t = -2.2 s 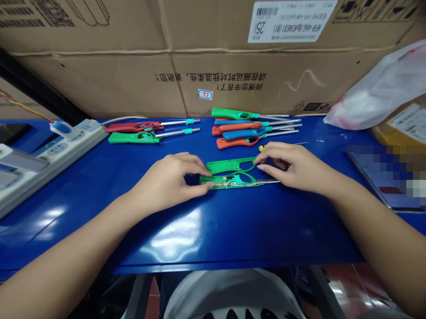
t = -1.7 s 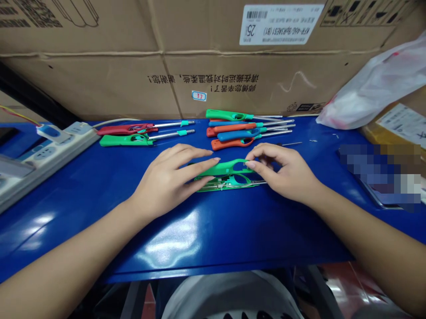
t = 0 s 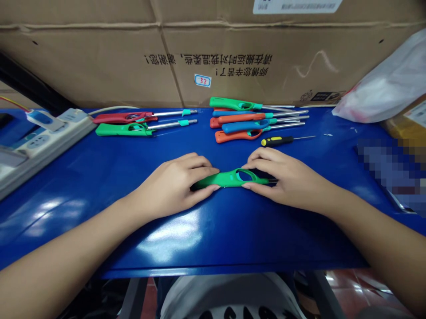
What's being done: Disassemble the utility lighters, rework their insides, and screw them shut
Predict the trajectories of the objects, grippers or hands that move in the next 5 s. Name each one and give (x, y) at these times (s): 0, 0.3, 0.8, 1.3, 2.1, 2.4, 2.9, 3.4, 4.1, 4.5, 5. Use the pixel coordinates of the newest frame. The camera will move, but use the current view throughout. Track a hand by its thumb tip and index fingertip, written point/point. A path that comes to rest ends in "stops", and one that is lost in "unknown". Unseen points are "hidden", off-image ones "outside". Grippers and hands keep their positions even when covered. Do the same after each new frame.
green utility lighter: (228, 181) (228, 181) (228, 182) (231, 182) (228, 172) (227, 174) (230, 179) (230, 178) (231, 179) (214, 163) (217, 173)
green lighter cover half: (227, 178) (227, 178) (226, 180) (229, 180) (228, 170) (226, 171) (229, 177) (229, 176) (230, 177) (213, 161) (216, 171)
left hand: (216, 187)/(221, 177) (218, 186)/(223, 176) (218, 191)/(221, 179) (222, 192)/(225, 181) (222, 179)/(223, 174) (224, 166)/(227, 164) (229, 192)/(235, 174) (230, 189)/(234, 174) (225, 189)/(236, 177) (210, 173)/(218, 163) (219, 182)/(224, 169)
right hand: (246, 185)/(242, 175) (246, 185)/(242, 175) (245, 186)/(241, 177) (247, 185)/(240, 178) (252, 173)/(247, 169) (246, 182)/(236, 167) (249, 180)/(238, 172) (243, 181)/(238, 174) (248, 180)/(251, 178) (275, 156)/(273, 149) (257, 175)/(251, 172)

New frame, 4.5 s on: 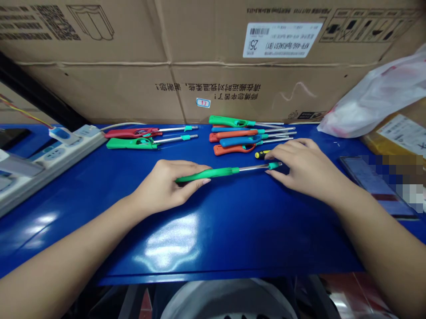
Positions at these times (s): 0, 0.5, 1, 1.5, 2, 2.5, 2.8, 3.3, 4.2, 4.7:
green utility lighter: (213, 174) (215, 182) (218, 189) (219, 192) (218, 187) (218, 184) (220, 185) (233, 182) (241, 193) (241, 193)
green lighter cover half: (212, 172) (215, 180) (217, 187) (218, 190) (218, 186) (218, 183) (220, 184) (232, 181) (241, 192) (240, 192)
black and yellow screwdriver: (262, 154) (262, 154) (262, 154) (262, 154) (262, 154) (262, 154) (262, 154) (266, 154) (279, 151) (281, 151)
left hand: (209, 182)/(217, 173) (218, 190)/(222, 179) (225, 192)/(223, 198) (223, 198)/(225, 195) (224, 193)/(223, 190) (222, 191)/(218, 183) (222, 193)/(220, 184) (221, 197)/(226, 177) (218, 200)/(230, 183) (217, 201)/(227, 188)
right hand: (267, 168)/(265, 161) (251, 184)/(247, 182) (247, 191)/(245, 193) (249, 194)/(244, 196) (245, 190)/(240, 189) (246, 181)/(242, 180) (246, 182)/(248, 184) (275, 166)/(258, 156) (269, 155)/(266, 151) (273, 154)/(269, 151)

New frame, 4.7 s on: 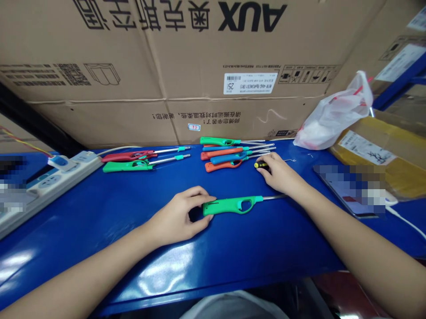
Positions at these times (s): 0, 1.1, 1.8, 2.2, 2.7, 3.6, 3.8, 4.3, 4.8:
black and yellow screwdriver: (264, 165) (242, 158) (241, 165) (238, 168) (237, 171) (236, 180) (227, 186) (224, 191) (222, 195)
left hand: (211, 215)/(219, 202) (218, 209)/(217, 189) (214, 203)/(216, 202) (213, 205)/(216, 206) (212, 203)/(216, 205) (223, 223)/(226, 206) (224, 224)/(227, 205) stops
right hand: (258, 168)/(255, 165) (256, 138)/(247, 146) (255, 150)/(249, 155) (254, 153)/(249, 157) (248, 159)/(251, 160) (241, 169)/(241, 159) (234, 178)/(233, 169) (233, 188)/(231, 176) (230, 194)/(228, 180)

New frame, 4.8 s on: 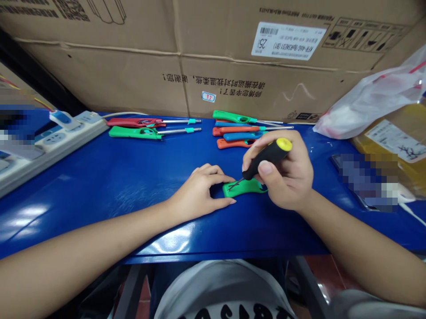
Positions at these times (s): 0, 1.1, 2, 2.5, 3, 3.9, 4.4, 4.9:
black and yellow screwdriver: (264, 160) (253, 154) (248, 156) (256, 158) (258, 162) (253, 160) (251, 165) (257, 165)
right hand: (257, 167)/(256, 151) (237, 158)/(239, 146) (250, 161)/(231, 137) (240, 166)/(237, 149) (244, 167)/(241, 156) (252, 167)/(228, 145) (246, 172)/(230, 159) (240, 168)/(241, 159)

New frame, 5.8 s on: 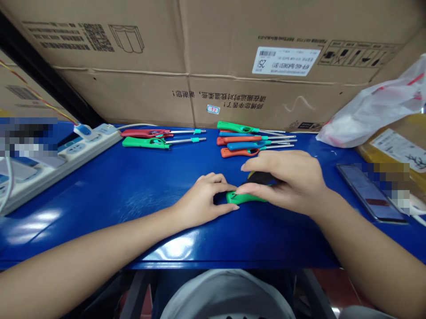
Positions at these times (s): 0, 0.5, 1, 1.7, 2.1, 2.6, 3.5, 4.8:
green utility lighter: (248, 198) (250, 195) (251, 195) (253, 202) (252, 202) (243, 192) (233, 131) (242, 130)
green lighter cover half: (247, 197) (249, 194) (250, 194) (253, 201) (252, 201) (243, 191) (232, 130) (241, 129)
black and yellow screwdriver: (258, 178) (254, 172) (252, 169) (253, 171) (248, 175) (292, 135) (284, 158) (280, 158)
green lighter body shell: (145, 144) (145, 144) (145, 144) (145, 144) (145, 144) (145, 144) (145, 144) (134, 140)
green lighter cover half: (144, 142) (144, 142) (144, 142) (144, 142) (144, 142) (144, 142) (144, 142) (132, 137)
left hand: (239, 208)/(240, 193) (239, 209)/(240, 193) (239, 208)/(240, 191) (239, 208)/(240, 195) (238, 207)/(237, 196) (226, 202)/(224, 187) (221, 136)/(220, 130) (173, 148)/(174, 146)
right hand: (240, 188)/(241, 175) (254, 178)/(234, 165) (254, 175)/(233, 158) (240, 185)/(233, 156) (240, 188)/(234, 169) (279, 137)/(269, 119) (286, 162)/(282, 163) (288, 165)/(270, 158)

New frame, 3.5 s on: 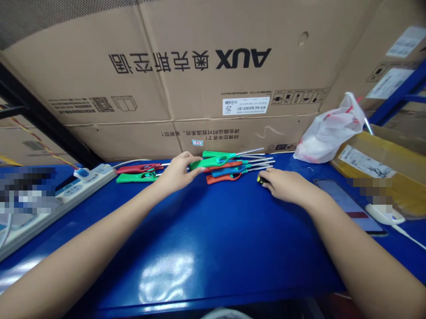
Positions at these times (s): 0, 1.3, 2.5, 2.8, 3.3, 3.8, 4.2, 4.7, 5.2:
green utility lighter: (212, 162) (221, 160) stops
green lighter cover half: (211, 161) (220, 159) stops
green lighter body shell: (136, 178) (127, 178) (211, 230) (207, 230) (208, 230) (216, 227) (216, 225) (218, 227) (224, 229)
green lighter cover half: (135, 176) (125, 176) (211, 217) (207, 210) (211, 203) stops
lighter inner mechanism with teal trigger: hidden hidden (216, 226) (214, 226) (215, 226) (220, 223) (219, 222) (221, 219) (220, 218)
left hand: (203, 167)/(203, 160) (163, 180)/(165, 178) (205, 220)/(214, 214) (202, 206)/(212, 200) (199, 242)/(194, 225) (209, 233)/(208, 225) (213, 231)/(206, 227) (212, 237)/(211, 228) (212, 237)/(210, 232)
right hand: (266, 183)/(264, 184) (269, 186)/(253, 180) (230, 222)/(239, 221) (232, 207)/(243, 214) (235, 198)/(240, 197) (231, 232)/(238, 225) (231, 225)/(239, 225) (233, 216)/(239, 219) (230, 215)/(236, 218)

